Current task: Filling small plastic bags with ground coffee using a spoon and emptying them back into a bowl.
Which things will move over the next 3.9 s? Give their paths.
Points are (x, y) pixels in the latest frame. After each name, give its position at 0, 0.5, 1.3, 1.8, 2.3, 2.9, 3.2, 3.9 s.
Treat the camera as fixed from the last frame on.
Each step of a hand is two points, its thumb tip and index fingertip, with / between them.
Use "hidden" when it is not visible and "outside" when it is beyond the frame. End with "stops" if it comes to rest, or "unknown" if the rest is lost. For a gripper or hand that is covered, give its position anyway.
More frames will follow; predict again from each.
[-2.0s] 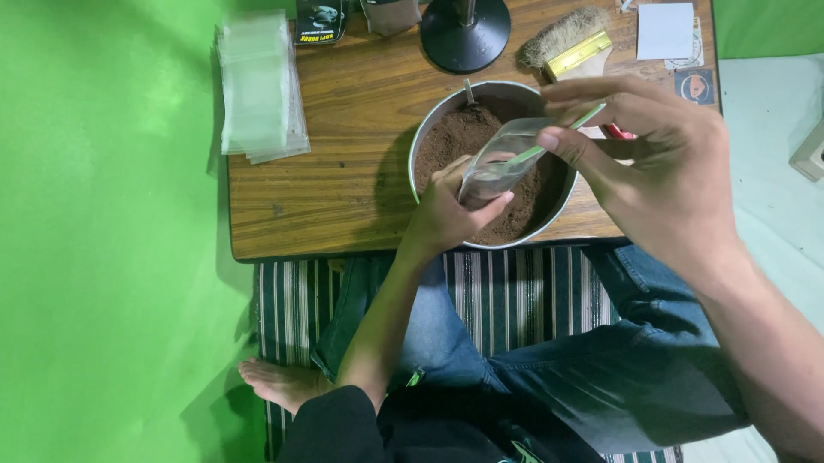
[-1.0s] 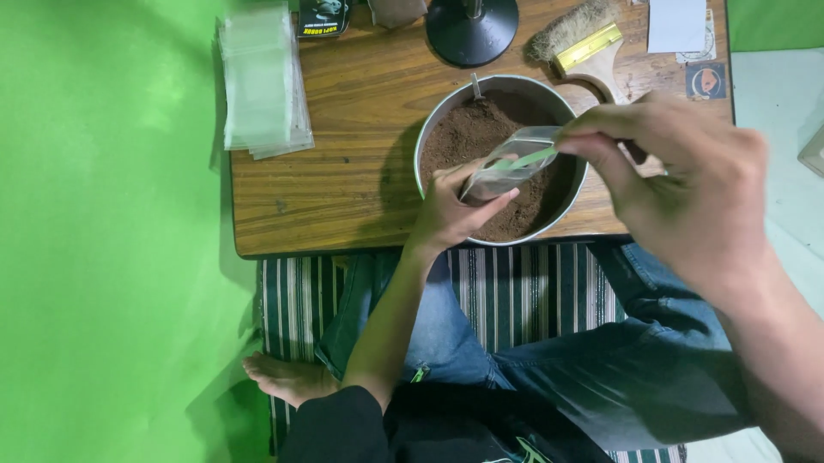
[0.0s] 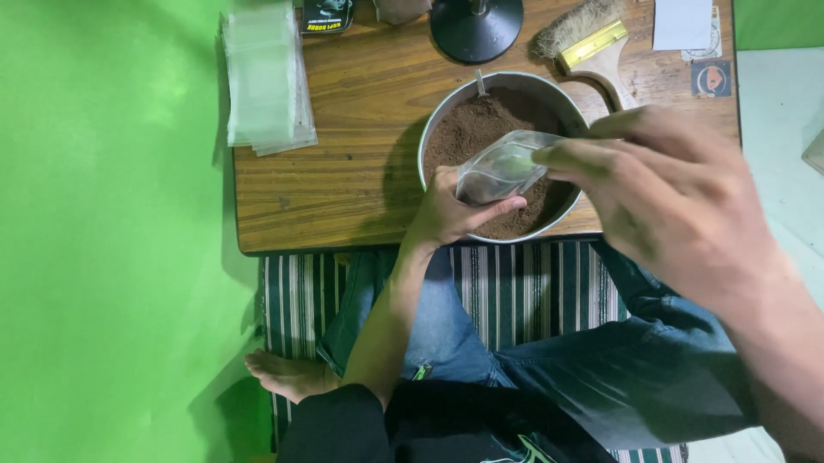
white plastic spoon: (523, 161) (536, 154) (524, 155) (509, 166) (521, 160) (504, 169) stops
left hand: (516, 208)/(510, 189) (518, 205)/(514, 182) (513, 193)/(504, 148) (508, 190)/(503, 148) (510, 193)/(507, 153) (511, 196)/(508, 158) (510, 194)/(506, 164) (511, 196)/(507, 153)
right hand: (580, 164)/(570, 147) (584, 147)/(587, 125) (572, 164)/(558, 165) (544, 176)/(523, 150) (585, 153)/(561, 154) (551, 165)/(533, 154) (546, 185)/(529, 168) (549, 191)/(523, 180)

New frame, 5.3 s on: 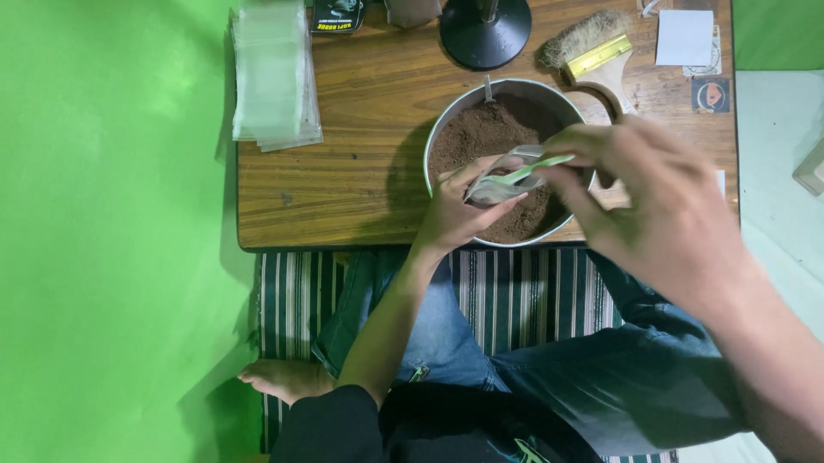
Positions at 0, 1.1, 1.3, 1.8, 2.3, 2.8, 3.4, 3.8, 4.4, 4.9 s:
white plastic spoon: (525, 171) (512, 163) (514, 164) (516, 167) (513, 176) (517, 163) (508, 179) (516, 175) (509, 181) (503, 185)
right hand: (556, 170)/(566, 145) (550, 184)/(521, 171) (548, 190)/(519, 180) (557, 180)/(531, 173) (555, 174)/(544, 162) (566, 163)/(550, 159) (566, 186)/(545, 184) (571, 193)/(555, 192) (556, 205)/(532, 199) (552, 208)/(529, 206)

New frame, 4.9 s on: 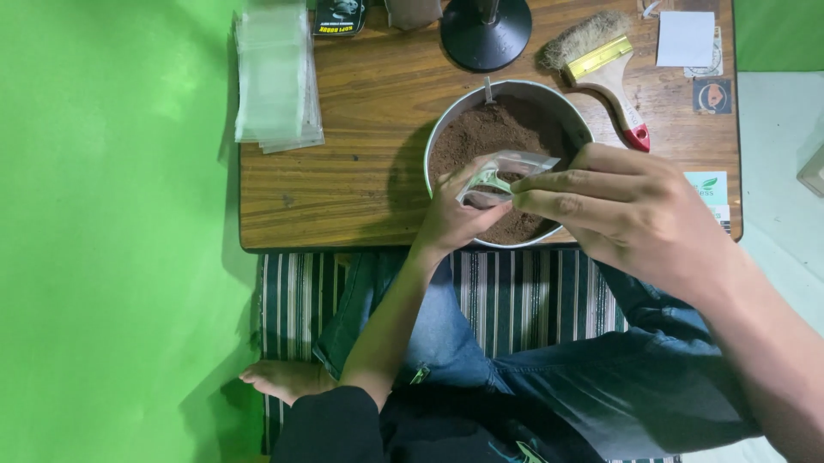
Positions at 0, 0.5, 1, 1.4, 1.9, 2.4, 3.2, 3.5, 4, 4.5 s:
white plastic spoon: (501, 184) (501, 185) (502, 185) (510, 179) (507, 184) (505, 185) (511, 183) (521, 178) (525, 172) (530, 167)
right hand: (551, 207)/(527, 205) (549, 202)/(528, 208) (556, 199)/(534, 198) (559, 193)/(527, 191) (550, 185)/(536, 175) (535, 184)/(530, 175) (537, 185)/(540, 178) (551, 175)/(554, 162) (555, 175)/(564, 164) (558, 161)/(569, 148)

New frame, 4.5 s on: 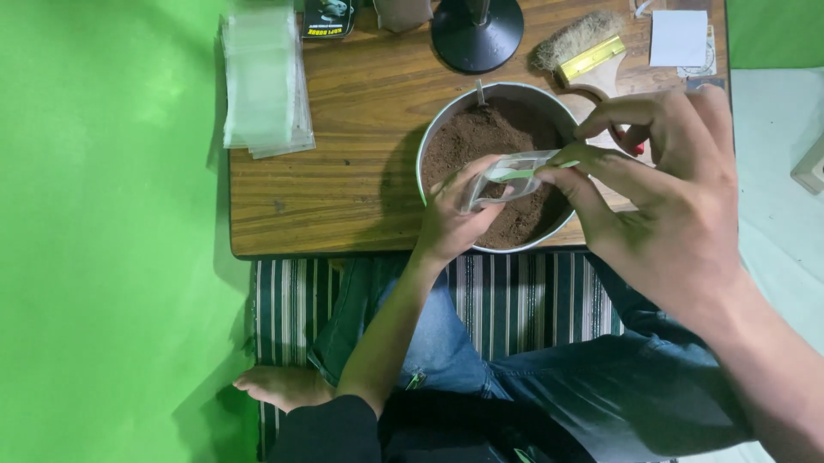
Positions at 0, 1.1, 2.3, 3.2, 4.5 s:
small clear plastic bag: (505, 179) (503, 179) (490, 191) (494, 194) (496, 184)
white plastic spoon: (525, 172) (528, 169) (517, 183) (504, 187) (510, 182)
right hand: (554, 166)/(564, 153) (549, 163)/(565, 152) (557, 181)/(544, 169) (547, 213)/(513, 198) (557, 209)/(532, 198)

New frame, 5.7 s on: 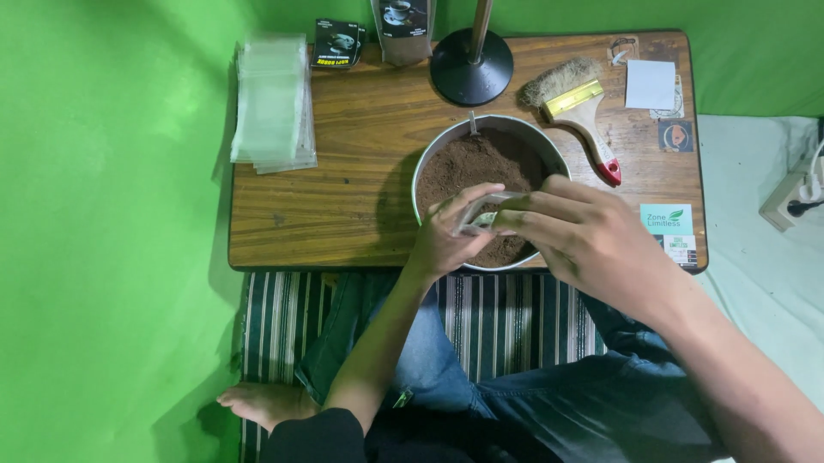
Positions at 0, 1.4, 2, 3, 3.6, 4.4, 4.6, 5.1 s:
white plastic spoon: (485, 220) (483, 221) (495, 202) (488, 206) (475, 217) (481, 210) (483, 209) (528, 185)
left hand: (498, 229)/(497, 188) (494, 227)/(493, 181) (497, 225)/(488, 179) (490, 224)/(484, 178) (495, 230)/(488, 181) (491, 223)/(484, 177) (494, 223)/(481, 181) (487, 215)/(473, 172)
right hand: (525, 230)/(504, 219) (520, 227)/(501, 212) (534, 227)/(507, 218) (525, 240)/(505, 227) (524, 231)/(516, 230) (506, 209)/(504, 200) (505, 208)/(508, 204) (574, 186)/(571, 181)

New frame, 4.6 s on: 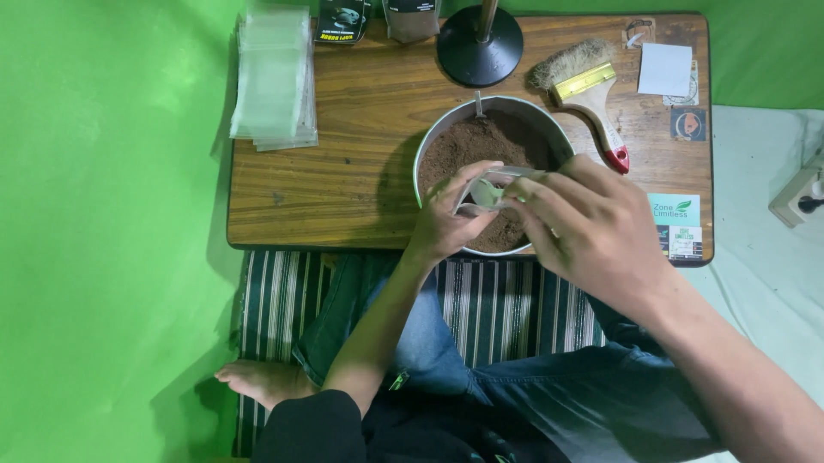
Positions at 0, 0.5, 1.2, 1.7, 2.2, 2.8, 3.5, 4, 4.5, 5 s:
small clear plastic bag: (487, 189) (482, 185) (459, 158) (442, 153) (457, 160) (481, 167) (493, 181) (485, 187) (482, 185) (488, 182)
white plastic spoon: (494, 194) (544, 171) (564, 152) (533, 171) (573, 156) (613, 128) (517, 179) (491, 188) (488, 188) (504, 180)
left hand: (503, 211)/(492, 165) (496, 201)/(484, 156) (486, 179)/(472, 146) (482, 161)/(464, 137) (485, 174)/(469, 141) (494, 182)/(477, 144) (502, 193)/(482, 150) (501, 208)/(486, 160) stops
right hand: (518, 194)/(521, 190) (592, 173)/(590, 168) (600, 146)/(598, 139) (561, 171)/(560, 162) (621, 152)/(618, 149) (701, 119)/(702, 113) (563, 200)/(549, 192) (531, 198)/(516, 197) (536, 187)/(524, 194) (542, 206)/(520, 195)

